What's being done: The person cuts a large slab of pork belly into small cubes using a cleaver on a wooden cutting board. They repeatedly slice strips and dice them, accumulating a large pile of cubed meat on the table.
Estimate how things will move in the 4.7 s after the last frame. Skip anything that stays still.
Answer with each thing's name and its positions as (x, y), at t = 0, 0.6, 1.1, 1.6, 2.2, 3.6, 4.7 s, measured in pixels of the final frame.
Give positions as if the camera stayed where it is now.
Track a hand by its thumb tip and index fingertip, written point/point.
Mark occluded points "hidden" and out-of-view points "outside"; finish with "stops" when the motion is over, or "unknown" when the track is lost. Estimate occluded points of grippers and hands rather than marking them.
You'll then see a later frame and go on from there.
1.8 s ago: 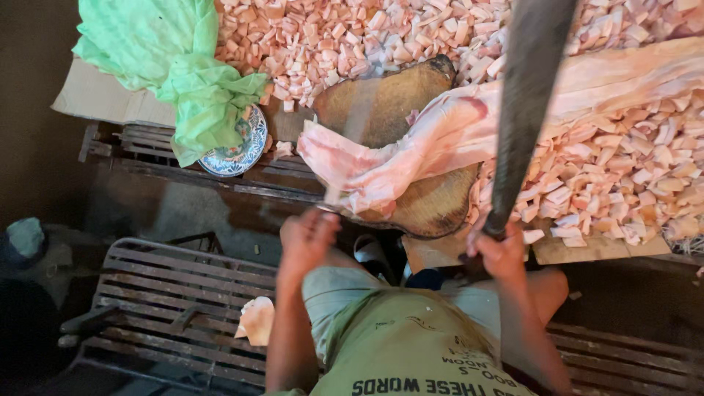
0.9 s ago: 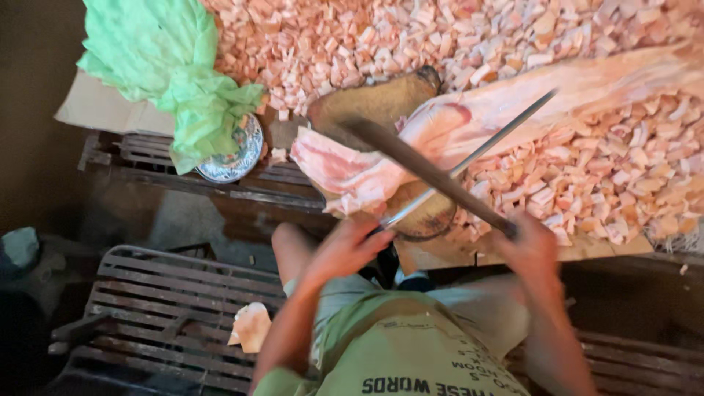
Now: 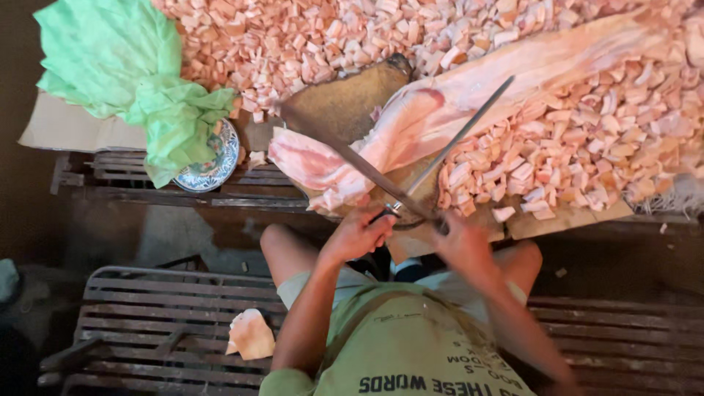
long machete-style cleaver: (368, 173) (618, 147) (375, 180) (553, 132) (483, 165) (438, 187) (505, 260)
honing steel with red and black handle: (440, 157) (508, 173) (438, 145) (288, 78) (295, 89) stops
long slab of pork belly: (462, 99) (462, 99) (462, 99) (462, 99) (449, 101) (438, 105) (434, 128)
left hand: (386, 220)/(381, 231) (428, 211)/(419, 212) (375, 218)/(371, 230) (318, 124)/(306, 127) (304, 152)/(283, 159) (369, 157)/(369, 150) (367, 202)/(369, 197)
right hand: (438, 234)/(449, 227) (509, 211)/(501, 215) (465, 232)/(469, 212) (507, 233)/(511, 230) (469, 249)/(473, 250) (450, 260)/(462, 257) (495, 258)/(500, 254)

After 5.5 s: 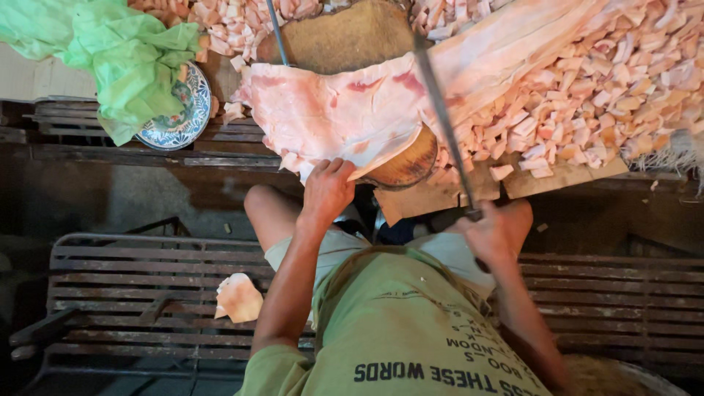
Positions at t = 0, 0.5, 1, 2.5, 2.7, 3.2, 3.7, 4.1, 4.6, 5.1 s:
long machete-style cleaver: (449, 134) (454, 148) (429, 133) (439, 161) (436, 144) (422, 142) (532, 90) (474, 127) (463, 124) (446, 145)
long slab of pork belly: (451, 77) (457, 70) (454, 77) (543, 33) stops
wide flap of pork belly: hidden hidden hidden (316, 120) (314, 113) (288, 112) (293, 43) (381, 70) (382, 74) (375, 77)
left hand: (347, 178)/(350, 173) (344, 177)/(346, 171) (341, 181)/(344, 176) (309, 172)/(312, 166) (292, 154)/(296, 150) (242, 120)/(234, 104) outside (364, 104)/(356, 84) (319, 129)/(312, 118) (299, 111)/(275, 92)
right hand: (463, 217)/(473, 208) (464, 231)/(476, 227) (450, 215)/(460, 207) (459, 251)/(471, 245) (455, 233)/(465, 226) (446, 225)/(460, 208) (523, 178)/(535, 178) (472, 213)/(479, 209) (463, 216)/(468, 217) (458, 218)/(463, 217)

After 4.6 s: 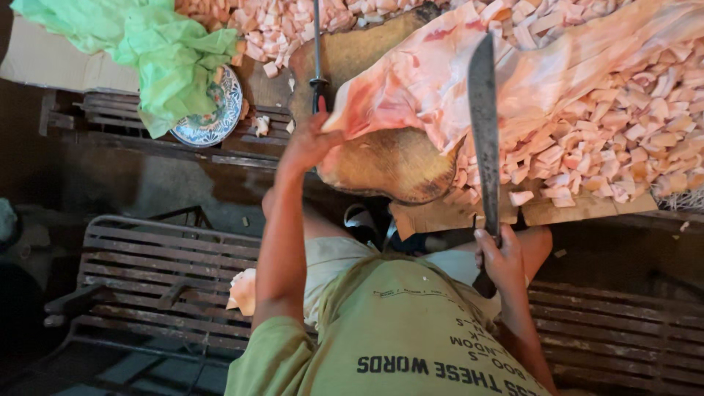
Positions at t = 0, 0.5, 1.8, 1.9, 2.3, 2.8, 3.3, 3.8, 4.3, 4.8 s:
long machete-style cleaver: (487, 143) (468, 163) (438, 160) (448, 141) (443, 164) (435, 157) (569, 216) (451, 143) (612, 174) (436, 156)
wide flap of pork belly: (409, 88) (402, 89) (411, 87) (405, 88) (406, 89) (412, 90) (410, 94) (407, 97) (413, 100) (427, 95)
left hand: (342, 137)/(336, 125) (324, 118)/(303, 99) (385, 173)/(388, 168) (386, 174)/(387, 169) (393, 181)/(393, 178) (396, 199)/(395, 195) (397, 200)/(396, 196) (390, 214)/(387, 211) (394, 220)/(389, 216) (390, 228)/(383, 228)
right hand: (478, 235)/(483, 237) (473, 237)/(477, 236) (474, 218)/(484, 222) (490, 212)/(498, 218) (485, 223)/(495, 228) (466, 231)/(477, 232) (505, 218)/(505, 222) (473, 230)/(484, 228) (517, 214)/(512, 217) (468, 234)/(478, 228)

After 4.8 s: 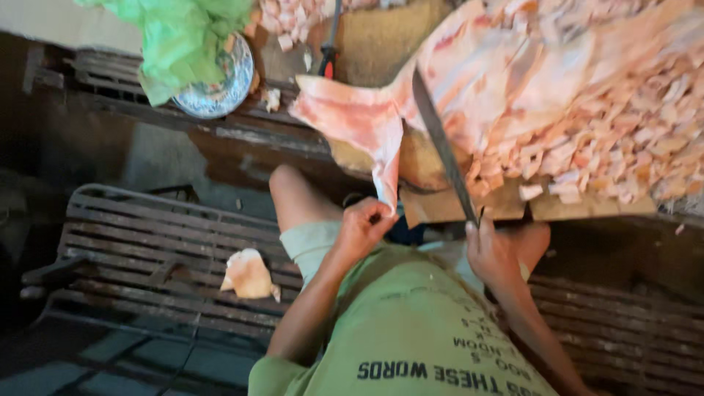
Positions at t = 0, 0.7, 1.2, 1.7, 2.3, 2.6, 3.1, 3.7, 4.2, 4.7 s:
long machete-style cleaver: (443, 148) (601, 174) (427, 164) (423, 153) (596, 146) (429, 158) (534, 164) (506, 184) (507, 183) (579, 177)
wide flap of pork belly: (440, 86) (432, 91) (460, 82) (460, 82) (460, 82) (460, 82) (460, 82) (460, 82) (458, 86) (597, 43)
small piece of pork belly: hidden hidden (347, 126) (350, 125) (355, 138) (359, 146) (366, 85) (369, 85) (343, 90) (343, 90)
left hand: (396, 217)/(388, 216) (397, 216)/(389, 214) (375, 191)/(369, 192) (377, 137)/(360, 125) (377, 129)/(358, 112) (362, 136)/(352, 118) (359, 66)/(343, 59) (374, 79)/(346, 51) (456, 61)/(438, 45) outside
right hand: (470, 228)/(480, 222) (491, 188)/(490, 184) (450, 232)/(457, 227) (448, 223)/(458, 228) (471, 204)/(476, 204) (464, 228)/(473, 227) (509, 220)/(502, 243) (490, 227)/(485, 236) (486, 233)/(480, 242) (527, 232)/(522, 235)

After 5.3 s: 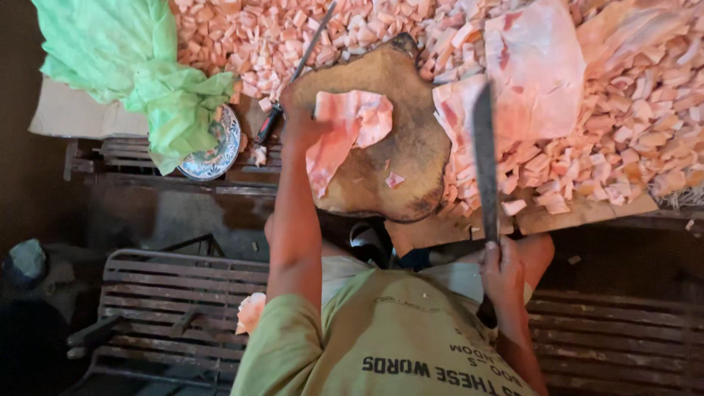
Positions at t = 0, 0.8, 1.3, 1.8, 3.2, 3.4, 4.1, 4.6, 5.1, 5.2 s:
long machete-style cleaver: (487, 181) (480, 149) (447, 166) (405, 163) (391, 180) (403, 179) (402, 182) (446, 160) (407, 166) (402, 165)
small piece of pork belly: (343, 130) (372, 93) (370, 181) (360, 187) (359, 206) (366, 207) (366, 213) (371, 167) (382, 178) (382, 180)
left hand: (334, 120)/(323, 106) (347, 79)/(346, 56) (349, 193)/(345, 187) (338, 201)/(335, 191) (347, 216)/(342, 206) (355, 218)/(350, 206) (355, 220)/(349, 208) (358, 175)/(350, 157) (379, 187)/(353, 166) (379, 188)/(354, 167)
right hand: (489, 247)/(489, 240) (500, 220)/(508, 196) (470, 245)/(478, 215) (450, 235)/(444, 204) (435, 260)/(433, 229) (439, 253)/(438, 223) (445, 257)/(443, 225) (465, 236)/(473, 206) (441, 241)/(443, 212) (437, 241)/(439, 211)

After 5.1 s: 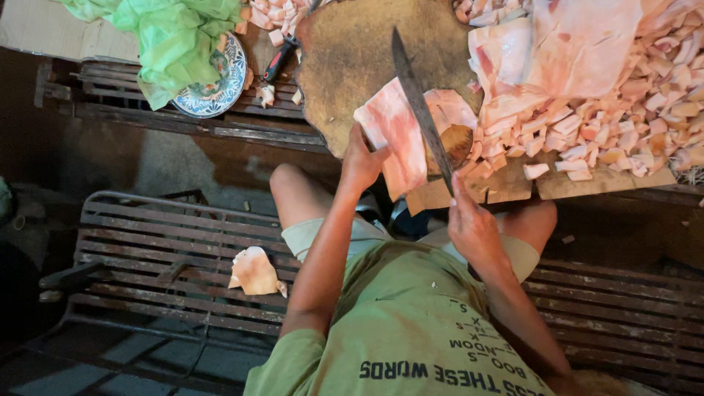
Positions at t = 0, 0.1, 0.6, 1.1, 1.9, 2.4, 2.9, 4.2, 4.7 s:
long machete-style cleaver: (426, 121) (420, 121) (421, 124) (436, 143) (430, 114) (430, 131) (493, 91) (416, 105) (440, 127)
small piece of pork belly: (396, 134) (395, 137) (392, 124) (337, 105) (390, 125) (395, 134) (403, 128) (402, 140) (391, 121)
left hand: (389, 146)/(364, 122) (389, 147)/(364, 123) (398, 123)/(393, 110) (337, 101)/(339, 83) (370, 128)/(366, 104) (369, 134)/(385, 115) (376, 130)/(373, 112) (413, 125)/(413, 103) (409, 110)/(408, 78)
right hand: (453, 204)/(459, 173) (448, 204)/(454, 172) (450, 199)/(454, 166) (467, 222)/(471, 191) (460, 204)/(464, 173) (462, 214)/(464, 184) (508, 188)/(534, 158) (451, 184)/(452, 148) (466, 205)/(473, 174)

